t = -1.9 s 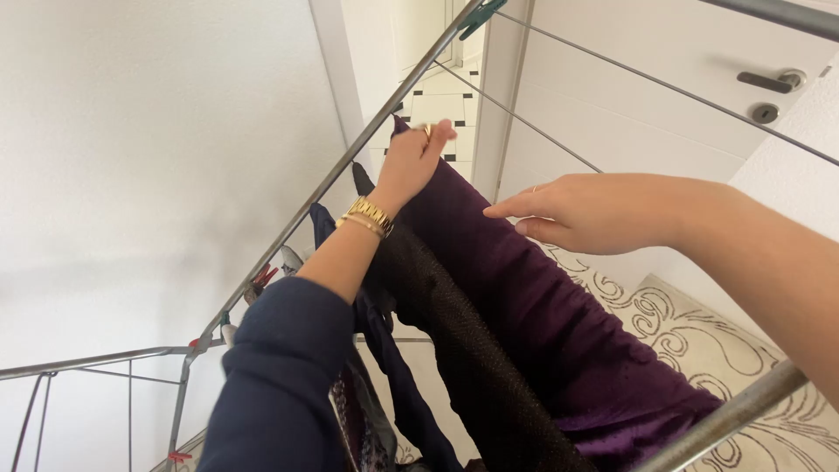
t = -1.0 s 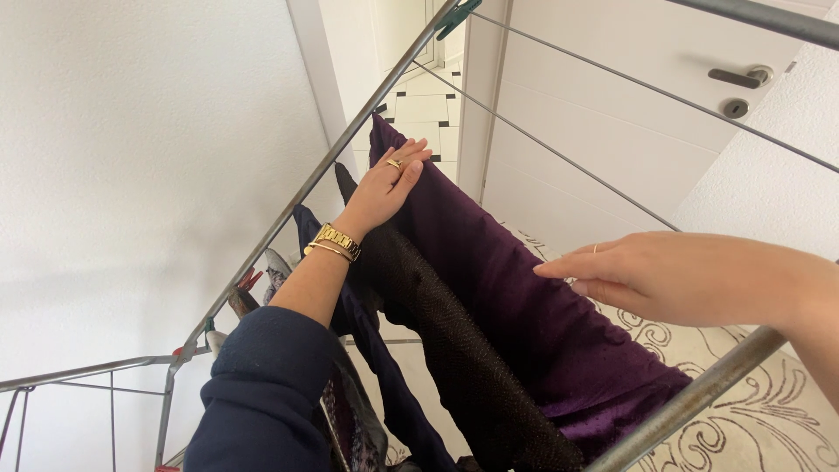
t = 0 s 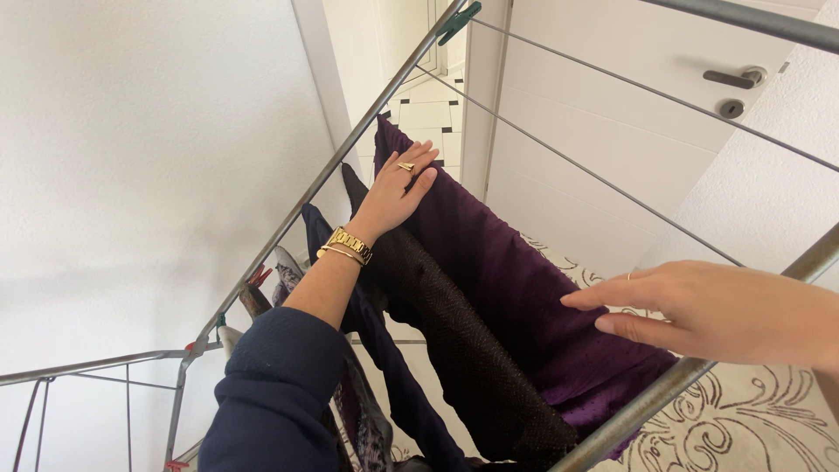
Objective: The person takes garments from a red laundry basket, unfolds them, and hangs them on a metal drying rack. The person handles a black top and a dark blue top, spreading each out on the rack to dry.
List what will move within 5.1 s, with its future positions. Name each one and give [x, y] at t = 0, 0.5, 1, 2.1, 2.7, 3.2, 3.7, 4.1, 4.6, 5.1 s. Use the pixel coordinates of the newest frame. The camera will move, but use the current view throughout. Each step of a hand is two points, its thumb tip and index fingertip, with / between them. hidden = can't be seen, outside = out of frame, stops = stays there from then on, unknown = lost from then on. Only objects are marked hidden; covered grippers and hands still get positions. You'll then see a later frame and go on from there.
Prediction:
left hand: [433, 172]/[439, 152] [397, 137]/[394, 127] [404, 140]/[400, 119] [469, 231]/[494, 217] outside/[565, 463] outside outside unknown
right hand: [606, 326]/[564, 306] [590, 318]/[553, 294] [582, 292]/[555, 260] [684, 305]/[656, 275] outside/[806, 422] outside outside outside outside outside

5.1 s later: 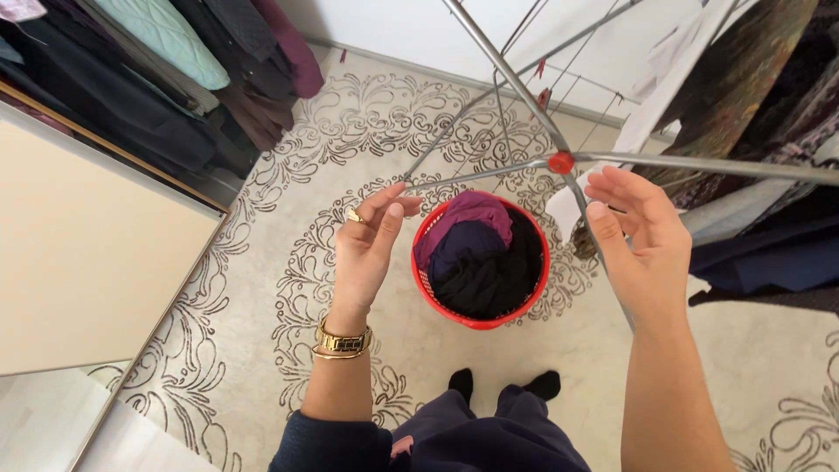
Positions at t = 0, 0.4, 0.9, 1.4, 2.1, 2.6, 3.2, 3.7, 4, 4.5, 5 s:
black long-sleeved top: [480, 286] [480, 286] [480, 286] [480, 286] [480, 286] [480, 286] [480, 286] [473, 299] [478, 293] [493, 284] [528, 290]
left hand: [397, 209]/[405, 190] [404, 243]/[417, 227] [443, 305]/[454, 291] [458, 330]/[468, 321] [435, 337]/[442, 335] [423, 335]/[431, 334] [428, 334]/[437, 333] [434, 336]/[443, 334] [434, 341]/[444, 338] [428, 351]/[440, 344] [492, 381]/[500, 365]
right hand: [594, 209]/[608, 175] [561, 248]/[581, 216] [571, 302]/[582, 270] [558, 331]/[565, 304] [505, 292]/[509, 277] [484, 281]/[501, 264] [486, 289]/[493, 287] [488, 292]/[496, 293] [496, 280]/[504, 278] [516, 272]/[519, 269] [584, 265]/[589, 263]

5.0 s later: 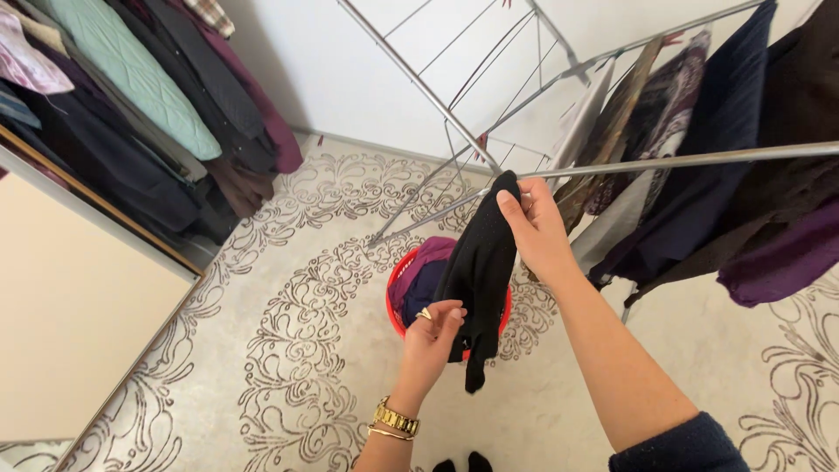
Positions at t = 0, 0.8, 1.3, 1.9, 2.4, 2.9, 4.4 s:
black long-sleeved top: [482, 269] [546, 196] [555, 230] [548, 259] [534, 251] [478, 280] [452, 246]
left hand: [456, 313]/[462, 306] [509, 291]/[492, 277] [465, 251]/[464, 251] [472, 202]/[471, 203] [511, 184]/[509, 184] [513, 142]/[496, 176] [375, 84]/[369, 96]
right hand: [503, 195]/[508, 200] [663, 55]/[662, 66] [760, 45]/[772, 56] [765, 134]/[780, 142] [724, 162]/[739, 177] [641, 203]/[632, 209] [525, 163]/[518, 171]

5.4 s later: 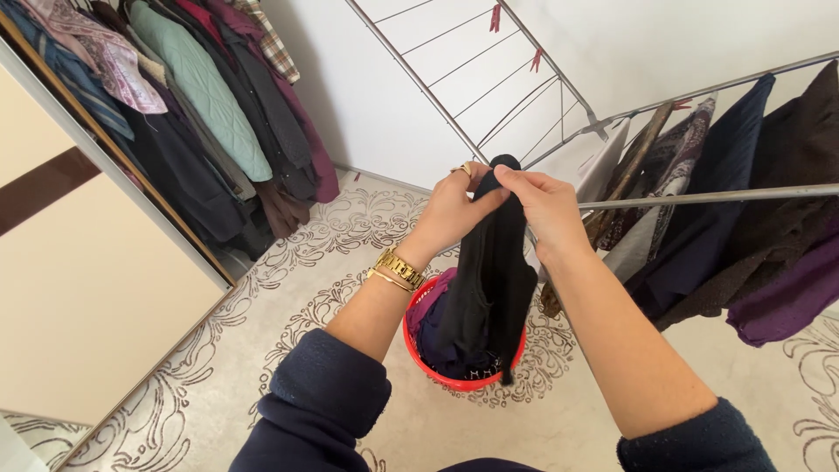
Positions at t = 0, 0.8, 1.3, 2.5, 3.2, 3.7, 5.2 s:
black long-sleeved top: [490, 275] [488, 310] [502, 294] [577, 272] [590, 260] [520, 282] [388, 204]
left hand: [504, 195]/[494, 178] [495, 180]/[491, 191] [485, 216]/[495, 212] [471, 254]/[473, 250] [437, 191]/[419, 200] [402, 178]/[381, 189] [206, 142]/[195, 122]
right hand: [498, 168]/[506, 178] [502, 185]/[501, 196] [493, 194]/[497, 190] [723, 86]/[734, 88] [775, 174]/[786, 167] [684, 221]/[687, 213] [541, 88]/[538, 72]

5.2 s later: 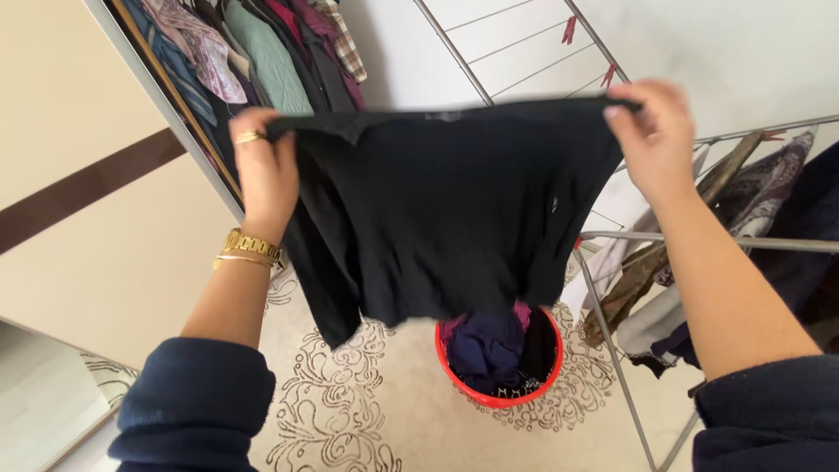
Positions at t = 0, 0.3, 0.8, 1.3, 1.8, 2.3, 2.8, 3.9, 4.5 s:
black long-sleeved top: [439, 210] [451, 199] [476, 359] [477, 295] [492, 263] [483, 286] [478, 274] [488, 260] [505, 239]
left hand: [284, 136]/[277, 117] [327, 280]/[340, 274] [360, 270]/[348, 259] [356, 229]/[350, 221] [359, 206]/[352, 199] [370, 193]/[366, 193] [360, 202]/[356, 192] [427, 144]/[420, 151] [510, 125]/[504, 121]
right hand: [611, 108]/[611, 92] [570, 263]/[576, 244] [582, 240]/[586, 227] [604, 218]/[608, 211] [623, 199]/[631, 198] [621, 194]/[624, 194] [615, 223]/[616, 203] [596, 151]/[594, 140] [550, 122]/[553, 115]

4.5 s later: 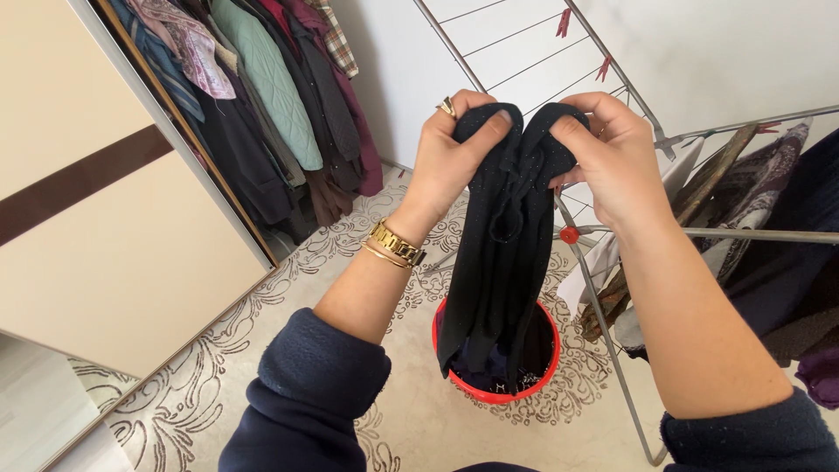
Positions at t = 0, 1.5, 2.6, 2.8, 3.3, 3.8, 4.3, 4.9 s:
black long-sleeved top: [505, 236] [564, 194] [754, 156] [825, 144] outside outside outside outside
left hand: [509, 117]/[503, 113] [612, 66]/[594, 36] outside outside outside outside outside outside
right hand: [550, 113]/[553, 107] [543, 298]/[609, 231] [623, 246]/[731, 271] [685, 233]/[765, 245] outside outside outside outside

